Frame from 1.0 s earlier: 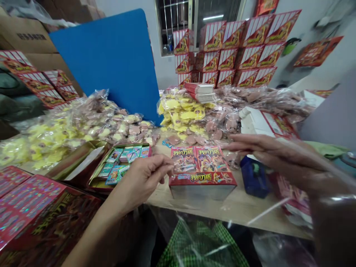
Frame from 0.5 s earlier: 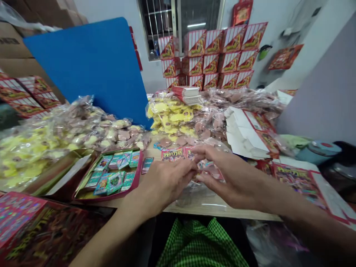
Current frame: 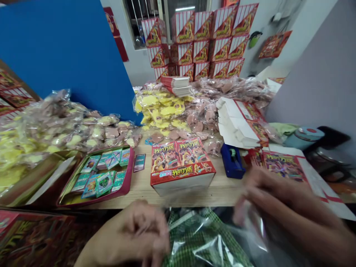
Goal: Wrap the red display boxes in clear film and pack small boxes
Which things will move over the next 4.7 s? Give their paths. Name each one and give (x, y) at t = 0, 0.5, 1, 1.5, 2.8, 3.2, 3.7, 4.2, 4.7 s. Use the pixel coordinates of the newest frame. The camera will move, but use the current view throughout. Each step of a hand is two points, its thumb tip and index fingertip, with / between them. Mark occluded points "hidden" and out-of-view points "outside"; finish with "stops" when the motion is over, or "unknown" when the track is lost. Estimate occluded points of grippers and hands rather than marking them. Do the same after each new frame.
clear plastic film bag: (206, 237) (191, 197) (186, 199) (184, 209) (185, 211) (184, 213) (193, 206) (267, 205) (208, 217)
left hand: (171, 248)/(166, 260) (171, 181)/(166, 180) (172, 179)/(172, 177) (183, 185)/(183, 186) (181, 182)/(184, 186) (182, 184)/(184, 189) (175, 172)/(175, 175) (275, 219)/(241, 170) (184, 182)/(182, 182)
right hand: (242, 191)/(242, 205) (210, 166)/(215, 177) (205, 171)/(200, 175) (181, 185)/(174, 190) (183, 182)/(179, 185) (185, 183)/(178, 188) (225, 193)/(235, 201) (286, 189)/(248, 182) (230, 167)/(226, 175)

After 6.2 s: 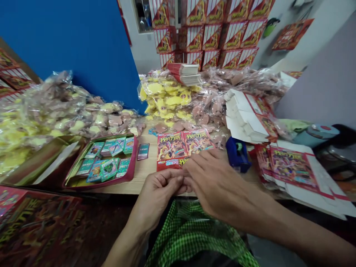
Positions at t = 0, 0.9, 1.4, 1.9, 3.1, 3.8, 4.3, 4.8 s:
clear plastic film bag: (192, 211) (203, 220) (204, 213) (205, 185) (184, 181) (182, 190) (190, 172) (190, 168)
left hand: (191, 176)/(192, 177) (197, 177)/(196, 185) (176, 167)/(172, 170) (179, 160)/(172, 160) (151, 164)/(152, 162) (154, 171)/(147, 161) (158, 160)/(154, 164) (165, 160)/(156, 167)
right hand: (197, 180)/(192, 184) (195, 173)/(192, 178) (334, 151)/(310, 158) unknown

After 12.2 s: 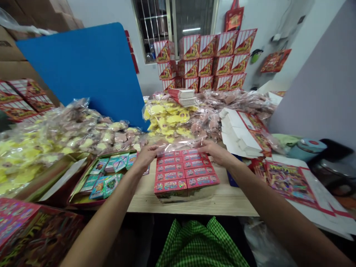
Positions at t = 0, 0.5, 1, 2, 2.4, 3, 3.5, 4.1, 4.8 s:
clear plastic film bag: (185, 168) (186, 171) (184, 171) (179, 170) (177, 172) (177, 172) (179, 170) (177, 172) (181, 169)
right hand: (197, 151)/(196, 148) (192, 141)/(195, 146) (200, 151)/(205, 155) (194, 160)/(188, 149) (163, 172)/(161, 178) (161, 173)/(162, 181) (160, 179)/(154, 180) (166, 161)/(166, 162) unknown

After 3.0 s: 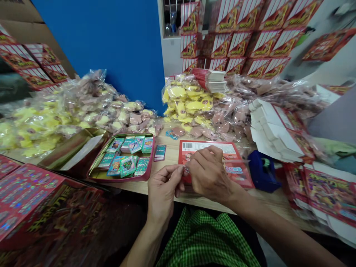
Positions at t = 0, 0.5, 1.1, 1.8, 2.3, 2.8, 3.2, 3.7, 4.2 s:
left hand: (185, 167)/(185, 171) (186, 168)/(186, 171) (186, 166)/(185, 168) (191, 160)/(178, 147) (193, 156)/(186, 157) (189, 154)/(185, 153) (189, 153)/(185, 152) (185, 152)/(184, 152) (182, 150)/(171, 141)
right hand: (193, 165)/(191, 174) (188, 171)/(182, 171) (193, 151)/(194, 153) unknown

